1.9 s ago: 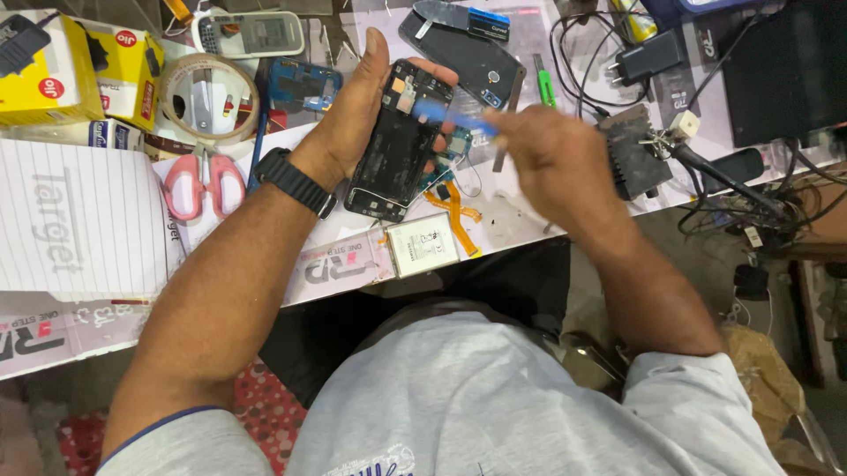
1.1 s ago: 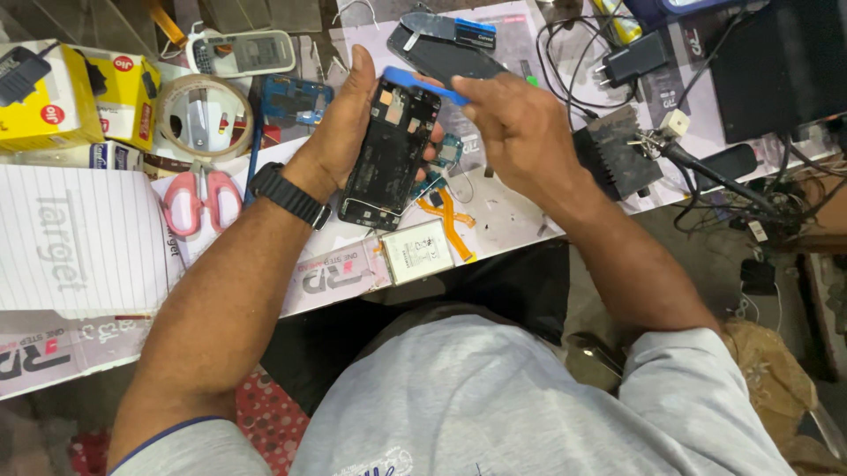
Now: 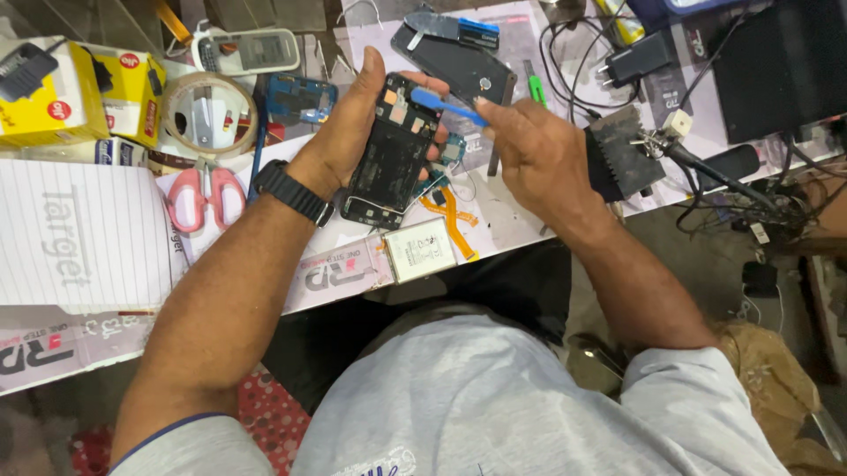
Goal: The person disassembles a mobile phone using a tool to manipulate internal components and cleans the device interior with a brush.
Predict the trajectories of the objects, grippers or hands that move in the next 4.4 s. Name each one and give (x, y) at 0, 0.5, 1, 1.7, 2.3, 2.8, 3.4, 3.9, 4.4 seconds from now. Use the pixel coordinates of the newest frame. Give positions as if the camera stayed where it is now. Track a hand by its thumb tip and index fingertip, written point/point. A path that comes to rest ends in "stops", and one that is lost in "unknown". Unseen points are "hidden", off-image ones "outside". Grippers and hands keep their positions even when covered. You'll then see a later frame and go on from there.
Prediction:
black opened phone chassis: (393, 152) (393, 154) (389, 152) (396, 153) (399, 151) (391, 150) (374, 134) (390, 150) (394, 136)
blue toothbrush: (480, 122) (478, 120) (486, 129) (519, 169) (503, 145) (495, 153) (485, 153) (488, 151) (494, 143)
left hand: (362, 47)/(438, 90) (364, 47)/(441, 92) (362, 44)/(439, 93) (361, 59)/(435, 98) (360, 70)/(432, 100) (362, 63)/(424, 105) (339, 57)/(412, 96) (368, 60)/(428, 103) (365, 54)/(428, 84)
right hand: (495, 130)/(484, 104) (493, 126)/(480, 103) (500, 144)/(485, 120) (525, 182)/(525, 164) (507, 144)/(512, 133) (498, 163)/(504, 151) (504, 167)/(511, 160) (509, 152)/(517, 147) (499, 159)/(504, 155)

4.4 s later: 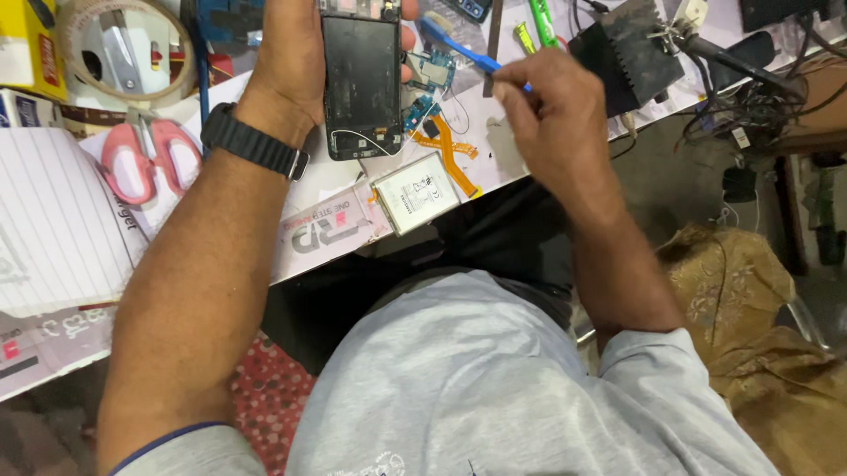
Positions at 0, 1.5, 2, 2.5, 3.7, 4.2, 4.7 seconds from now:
black opened phone chassis: (363, 63) (348, 53) (349, 52) (349, 47) (361, 57) (364, 71) (362, 70)
blue toothbrush: (488, 65) hidden (471, 14) stops
teal phone motherboard: (430, 70) (420, 61) (418, 61) (416, 65) (415, 20) outside (383, 2)
right hand: (495, 86)/(502, 80) (422, 84)/(430, 40) (421, 90)/(428, 27) (425, 82)/(427, 47) (437, 34)/outside (416, 8)/outside (403, 15)/outside

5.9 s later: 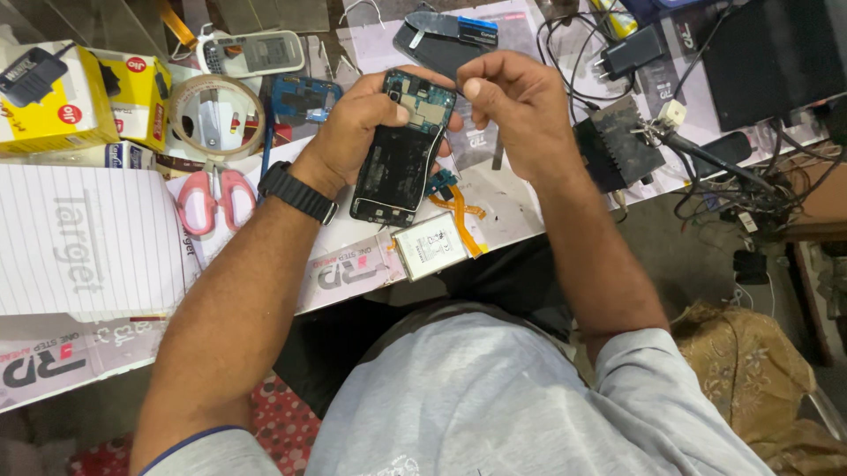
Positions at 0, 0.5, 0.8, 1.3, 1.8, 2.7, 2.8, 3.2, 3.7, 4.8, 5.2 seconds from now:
black opened phone chassis: (404, 148) (401, 148) (403, 148) (399, 150) (389, 143) stops
small blue board with wide orange ribbon cable: (441, 181) (441, 181) (441, 181) (441, 181) (441, 181) (432, 181) (432, 182) (434, 181) (439, 182) (454, 170) (457, 169)
left hand: (398, 116)/(446, 83) (410, 122)/(434, 94) (412, 121)/(433, 95) (413, 120)/(430, 97) (400, 96)/(425, 96) (396, 92)/(421, 95) (396, 93)/(421, 95) (395, 92)/(416, 96) (394, 85)/(413, 102) (401, 96)/(416, 122) (387, 98)/(405, 121)
right hand: (467, 86)/(462, 75) (436, 107)/(440, 79) (437, 106)/(438, 83) (433, 104)/(436, 85) (470, 179)/(467, 170) (452, 176)/(451, 167) (451, 179)/(450, 170) (456, 177)/(449, 168) (457, 173)/(453, 167) (455, 177)/(452, 170) (478, 234)/(484, 209)

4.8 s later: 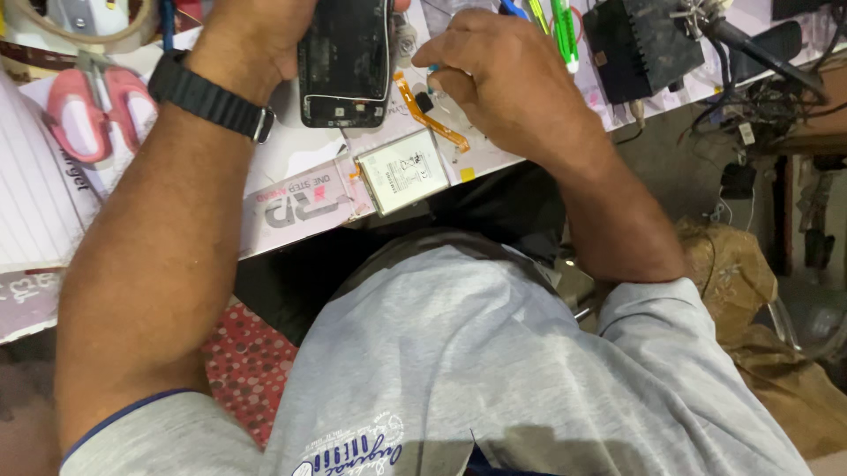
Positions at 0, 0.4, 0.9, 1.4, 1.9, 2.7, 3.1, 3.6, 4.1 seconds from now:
black opened phone chassis: (347, 33) (351, 31) (345, 31) (349, 25) (346, 18) (351, 24) (345, 23) (346, 22) (349, 15)
small blue board with wide orange ribbon cable: (435, 67) (439, 66) (439, 66) (439, 66) (437, 67) (445, 53) (440, 65) (410, 99) (398, 98)
right hand: (437, 77)/(433, 66) (464, 153)/(472, 121) (469, 143)/(466, 126) (449, 59)/(456, 14) (443, 72)/(442, 40) (435, 83)/(437, 32) (442, 69)/(443, 36) (430, 82)/(417, 62) (415, 94)/(406, 58)

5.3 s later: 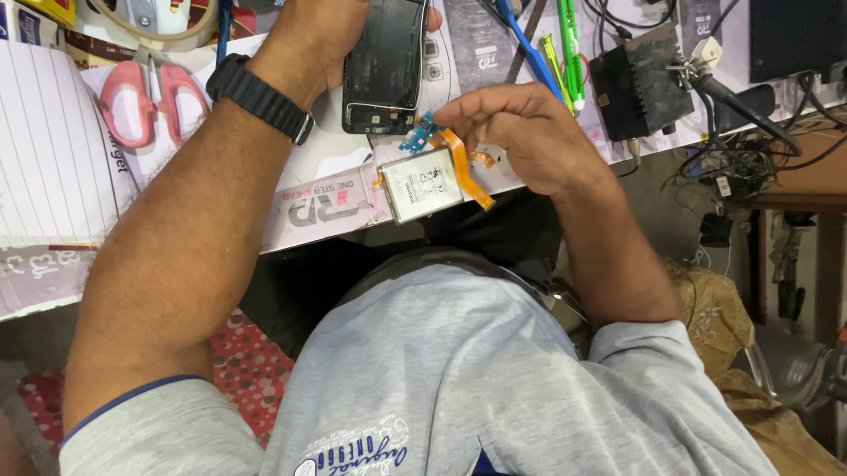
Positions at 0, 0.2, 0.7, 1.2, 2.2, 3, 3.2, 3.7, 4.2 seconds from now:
black opened phone chassis: (385, 42) (386, 44) (389, 42) (383, 43) (385, 45) (388, 29) (391, 28) (390, 25) (391, 20)
small blue board with wide orange ribbon cable: (420, 134) (408, 132) (414, 132) (391, 122) (391, 116) (395, 124) (396, 122) (401, 122) (409, 121)
left hand: outside/(423, 4) outside/(423, 4) outside/(423, 7) outside/(424, 7) outside outside outside outside outside
right hand: (484, 136)/(443, 119) (464, 148)/(431, 120) (439, 121)/(435, 118) (413, 109)/(419, 115) (411, 100)/(421, 103) (428, 108)/(448, 89) (434, 110)/(447, 85) (426, 124)/(433, 103) (428, 64)/(440, 50)

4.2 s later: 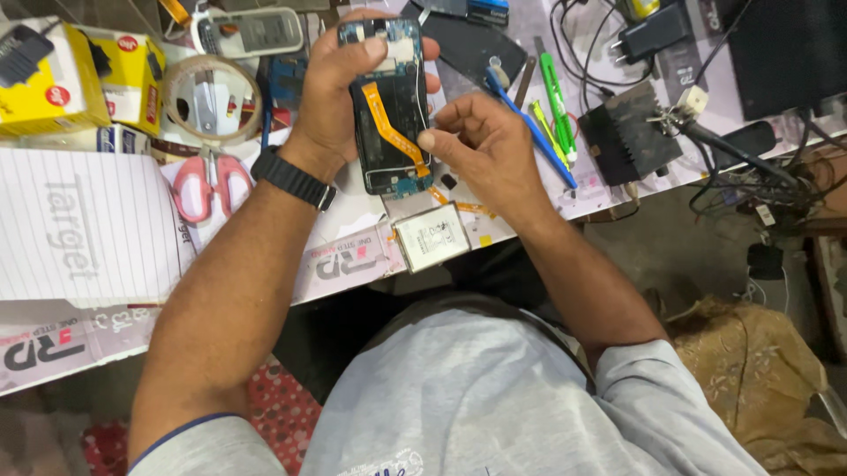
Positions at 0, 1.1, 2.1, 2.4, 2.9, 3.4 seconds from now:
left hand: (373, 45)/(397, 19) (403, 72)/(401, 29) (421, 72)/outside (423, 70)/(373, 0) (415, 67)/(379, 24) (418, 69)/(380, 27)
right hand: (426, 136)/(436, 123) (424, 112)/(427, 113) (424, 110)/(422, 108) (425, 113)/(425, 110) (436, 113)/(426, 111) (433, 115)/(425, 116)

